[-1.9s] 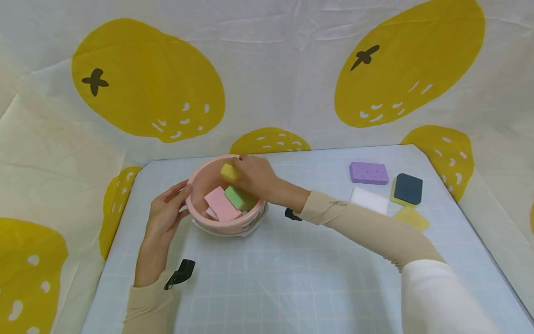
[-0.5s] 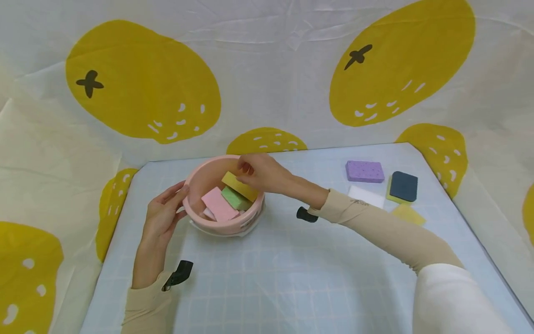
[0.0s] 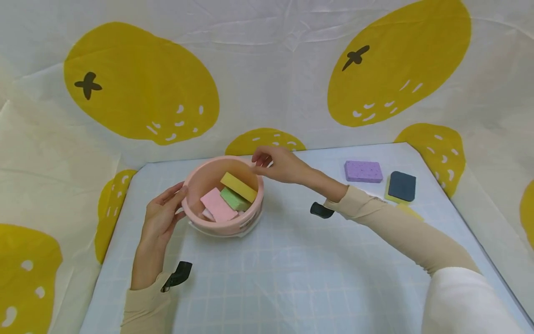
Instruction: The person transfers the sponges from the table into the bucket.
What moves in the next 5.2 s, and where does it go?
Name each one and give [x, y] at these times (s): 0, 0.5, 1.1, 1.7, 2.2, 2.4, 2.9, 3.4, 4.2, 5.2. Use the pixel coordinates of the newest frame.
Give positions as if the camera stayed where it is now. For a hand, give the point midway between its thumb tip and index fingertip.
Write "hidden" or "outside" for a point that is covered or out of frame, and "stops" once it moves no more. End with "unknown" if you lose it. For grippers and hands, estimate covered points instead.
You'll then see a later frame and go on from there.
right hand: [252, 169] [276, 160] [308, 159] [330, 159] [341, 160] [346, 161] [356, 160] [359, 165] [362, 168] [365, 165]

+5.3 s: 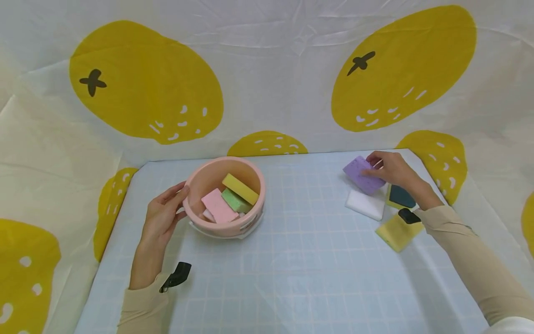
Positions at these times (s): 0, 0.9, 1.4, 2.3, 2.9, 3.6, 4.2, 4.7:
purple sponge: [364, 175] [347, 168] [334, 164] [298, 156] [270, 158] [237, 174] [224, 198] [223, 203]
right hand: [366, 169] [352, 160] [339, 156] [302, 149] [272, 150] [239, 165] [222, 191] [217, 197]

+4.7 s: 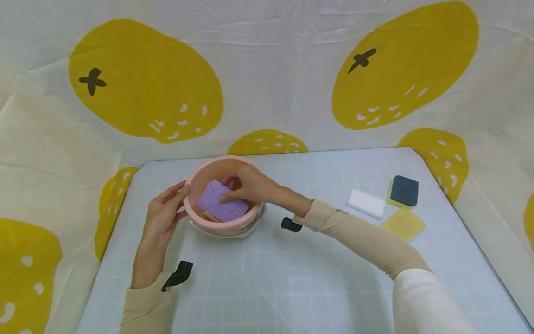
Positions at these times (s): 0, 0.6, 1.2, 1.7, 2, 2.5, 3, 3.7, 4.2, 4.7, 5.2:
right hand: [217, 195] [222, 194] [233, 185] [250, 174] [265, 170] [295, 170] [323, 173] [350, 181] [362, 192] [363, 199] [362, 199]

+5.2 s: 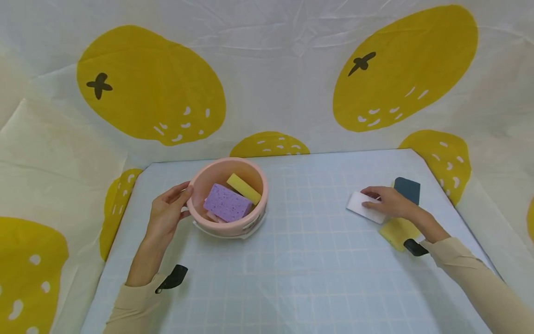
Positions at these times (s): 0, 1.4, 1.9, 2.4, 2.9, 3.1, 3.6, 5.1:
white sponge: [367, 207] [348, 184] [335, 174] [319, 164] [300, 153] [290, 152] [262, 159] [225, 202]
right hand: [363, 201] [354, 177] [342, 166] [327, 155] [307, 145] [297, 143] [267, 149] [223, 195]

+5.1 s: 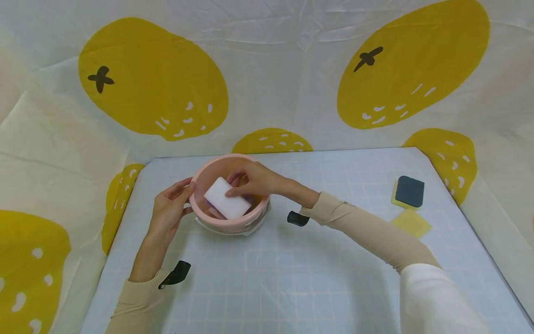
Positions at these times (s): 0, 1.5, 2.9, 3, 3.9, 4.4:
right hand: [225, 192] [261, 168] [332, 160] [337, 162] [373, 168] [398, 172]

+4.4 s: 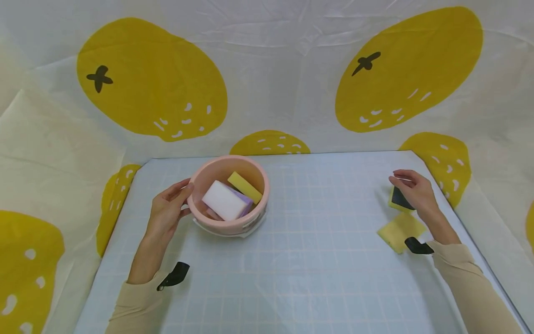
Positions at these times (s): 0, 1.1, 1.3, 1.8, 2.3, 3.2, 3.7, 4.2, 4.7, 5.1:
dark blue and yellow scouring sponge: [405, 196] [412, 196] [412, 196] [409, 191] [405, 183] [393, 171] [377, 165] [358, 157] [335, 153] [316, 150]
right hand: [394, 175] [427, 195] [431, 200] [425, 196] [420, 185] [406, 171] [390, 165] [369, 158] [346, 152] [327, 148]

